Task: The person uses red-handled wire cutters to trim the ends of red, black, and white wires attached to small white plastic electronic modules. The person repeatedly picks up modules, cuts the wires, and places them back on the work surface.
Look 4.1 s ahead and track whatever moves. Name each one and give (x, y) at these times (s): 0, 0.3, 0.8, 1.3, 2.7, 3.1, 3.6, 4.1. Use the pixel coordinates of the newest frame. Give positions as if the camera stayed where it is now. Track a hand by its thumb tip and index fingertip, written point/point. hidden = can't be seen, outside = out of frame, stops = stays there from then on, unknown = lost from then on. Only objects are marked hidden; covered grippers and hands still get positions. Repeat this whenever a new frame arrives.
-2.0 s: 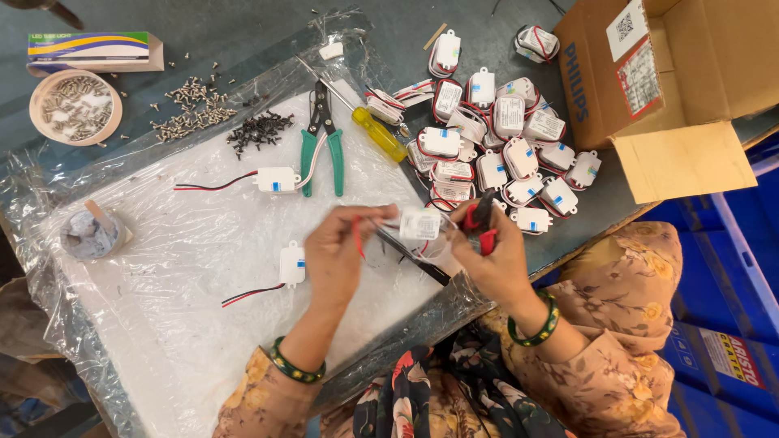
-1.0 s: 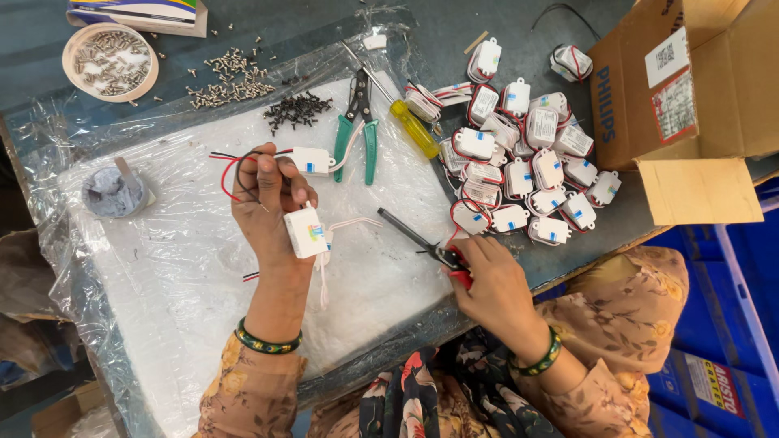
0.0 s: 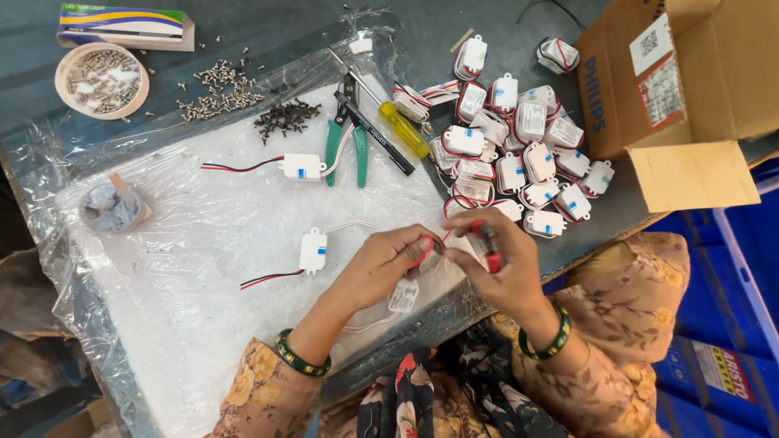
red-handled wire cutters: (486, 245) (488, 237) (530, 218) (513, 227) (467, 255) (463, 256) (443, 242) (452, 267)
white module with wires: (404, 294) hidden hidden hidden hidden hidden hidden (399, 248)
left hand: (430, 242)/(437, 252) (442, 267)/(449, 252) (442, 273)/(449, 278) (446, 253)/(446, 242) (429, 248)/(433, 240) (426, 245)/(429, 238) (406, 232)/(406, 225) (343, 194)/(349, 187)
right hand: (448, 250)/(457, 224) (449, 246)/(453, 234) (511, 216)/(519, 202) (480, 227)/(495, 218) (456, 266)/(465, 236) (450, 261)/(462, 239) (438, 264)/(450, 249) (429, 287)/(429, 278)

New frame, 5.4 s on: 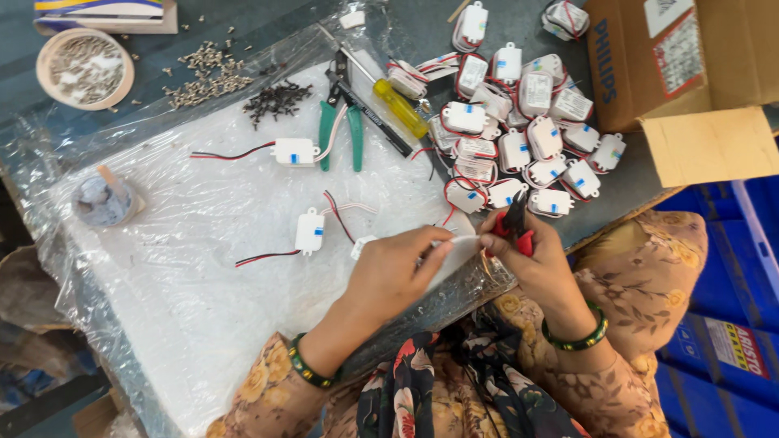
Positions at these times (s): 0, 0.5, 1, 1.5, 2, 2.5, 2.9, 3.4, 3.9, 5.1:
red-handled wire cutters: (515, 225) (470, 257) (464, 256) (458, 255) (437, 233) (489, 234) (522, 230) (571, 242) (572, 244) (520, 206)
white module with wires: (363, 248) hidden hidden hidden hidden (375, 258) (386, 275) (274, 205) (267, 192) (267, 192)
white module with wires: (465, 195) (465, 195) (465, 195) (465, 195) (465, 195) (465, 195) (465, 195) (465, 195) (466, 197) (437, 218)
left hand: (447, 247)/(449, 239) (418, 231)/(425, 220) (426, 238)/(430, 224) (427, 240)/(430, 226) (407, 222)/(404, 212) (319, 176)/(292, 127) (386, 320)/(396, 260) (287, 210)/(270, 176) (465, 204)/(454, 164) (427, 235)/(423, 208)
right hand: (486, 240)/(488, 232) (452, 265)/(453, 233) (444, 262)/(441, 233) (439, 264)/(440, 245) (418, 253)/(430, 246) (468, 253)/(460, 245) (506, 249)/(494, 234) (557, 250)/(542, 238) (541, 248)/(547, 241) (483, 224)/(490, 205)

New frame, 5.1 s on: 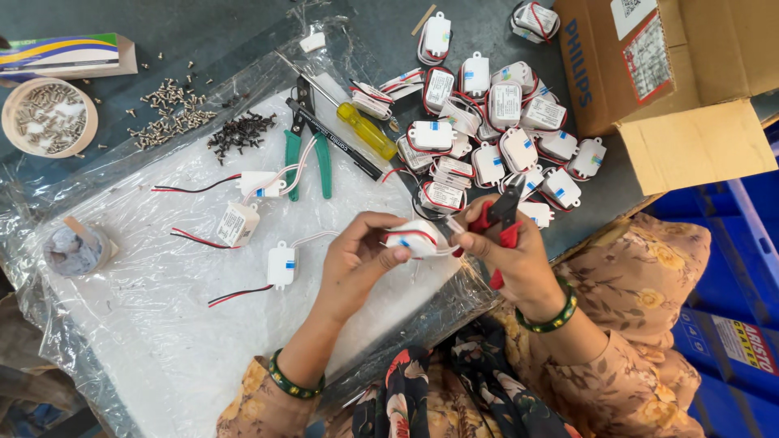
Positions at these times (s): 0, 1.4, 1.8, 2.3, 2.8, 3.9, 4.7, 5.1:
red-handled wire cutters: (502, 219) (529, 208) (596, 207) (560, 229) (489, 241) (461, 276) (441, 270) (457, 240)
white module with wires: (416, 237) (411, 240) (415, 229) (412, 219) (328, 264) hidden hidden hidden
left hand: (407, 255)/(404, 227) (425, 257)/(415, 214) (373, 224)/(393, 217) (309, 204)/(322, 192) (193, 242)/(209, 225) (405, 257)/(410, 254) (404, 260)/(405, 254) (402, 252)/(404, 235)
right hand: (464, 240)/(471, 219) (467, 238)/(486, 211) (542, 215)/(567, 195) (534, 218)/(557, 207) (450, 248)/(466, 235) (443, 291)/(446, 258) (431, 290)/(438, 272) (436, 260)/(440, 259)

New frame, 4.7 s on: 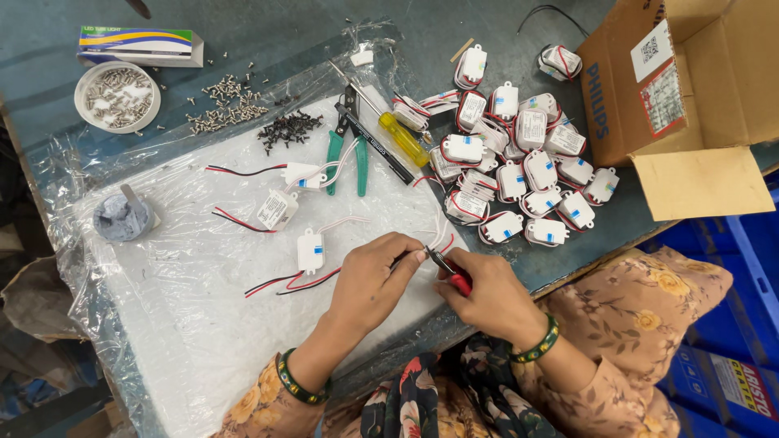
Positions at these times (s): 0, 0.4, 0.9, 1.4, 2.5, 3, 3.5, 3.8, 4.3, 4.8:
red-handled wire cutters: (450, 271) (468, 245) (497, 251) (420, 322) (451, 254) (494, 246) (471, 255) (477, 247) (490, 232) (458, 258)
white module with wires: hidden hidden (370, 280) (363, 279) hidden hidden hidden (345, 271) hidden hidden
left hand: (420, 254)/(421, 251) (419, 246)/(421, 233) (340, 314)/(333, 325) (349, 276)/(335, 243) (407, 283)/(407, 266) (379, 293)/(390, 286) (357, 279)/(365, 264) (427, 270)/(428, 259) (417, 259)/(421, 257) (392, 233)/(401, 232)
right hand: (440, 289)/(448, 273) (446, 262)/(450, 263) (475, 262)/(473, 257) (401, 343)/(381, 299) (423, 248)/(439, 232) (455, 253)/(470, 243) (436, 255)/(451, 245) (446, 247)/(461, 238) (454, 236)/(465, 223) (430, 271)/(432, 254)

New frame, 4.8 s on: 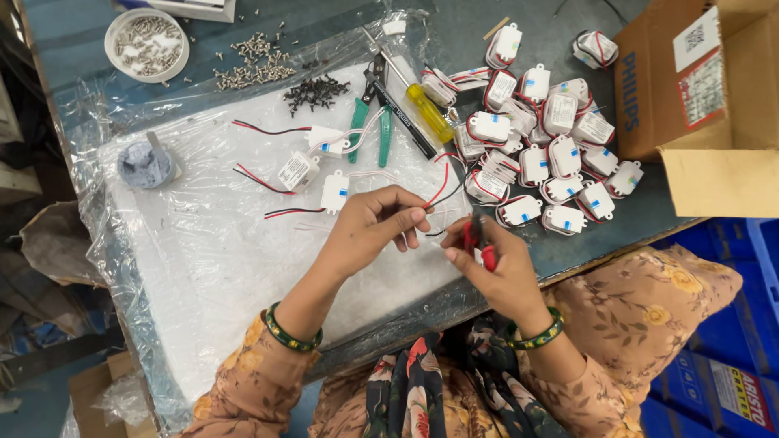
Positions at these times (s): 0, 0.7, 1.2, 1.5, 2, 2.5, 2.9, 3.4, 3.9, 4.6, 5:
red-handled wire cutters: (480, 242) (472, 253) (471, 252) (465, 244) (504, 245) (582, 273) (587, 275) (585, 281) (585, 277) (585, 245) (540, 211)
white module with wires: hidden hidden hidden hidden (394, 232) (387, 236) (363, 228) (327, 207) (326, 214) stops
white module with wires: (487, 186) (487, 186) (487, 186) (487, 186) (487, 186) (487, 186) (487, 186) (487, 186) (487, 186) (486, 213) (482, 209)
left hand: (417, 210)/(424, 210) (438, 227)/(442, 220) (440, 232)/(445, 221) (438, 225)/(440, 217) (413, 203)/(421, 177) (395, 250)/(396, 217) (362, 242)/(335, 190) (337, 218)/(323, 179) (493, 210)/(471, 187) (474, 211)/(468, 209) (471, 234)/(470, 241)
right hand: (451, 253)/(454, 236) (450, 264)/(458, 235) (449, 265)/(459, 249) (445, 263)/(460, 254) (482, 258)/(477, 251) (567, 271)/(553, 258) (571, 273)/(560, 260) (570, 282)/(558, 267) (568, 279)/(556, 265) (560, 253)/(554, 234) (510, 221)/(506, 206)

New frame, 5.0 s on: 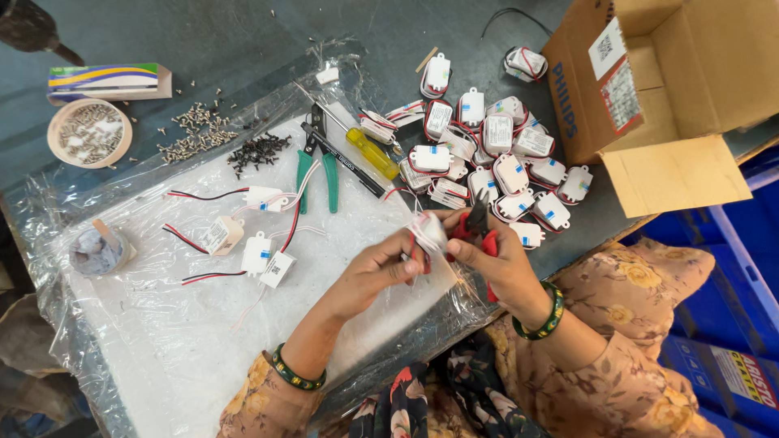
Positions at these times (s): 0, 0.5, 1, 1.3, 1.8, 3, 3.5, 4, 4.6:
red-handled wire cutters: (477, 229) (493, 233) (485, 243) (539, 212) (609, 201) (506, 229) (501, 234) (518, 230) (487, 243)
white module with wires: (427, 234) (435, 287) (431, 278) (415, 213) (475, 216) (385, 269) hidden hidden hidden
left hand: (411, 262)/(415, 268) (416, 269)/(407, 289) (409, 262)/(403, 281) (346, 216)/(349, 239) (398, 239)/(392, 246) (296, 313)/(271, 329) (458, 272)/(447, 242) (412, 280)/(415, 266) (376, 277)/(376, 264)
right hand: (448, 243)/(446, 227) (469, 255)/(464, 230) (456, 264)/(458, 250) (513, 217)/(519, 205) (579, 191)/(597, 180) (474, 232)/(484, 219) (464, 241)/(478, 227) (497, 235)/(503, 215) (450, 241)/(470, 231)

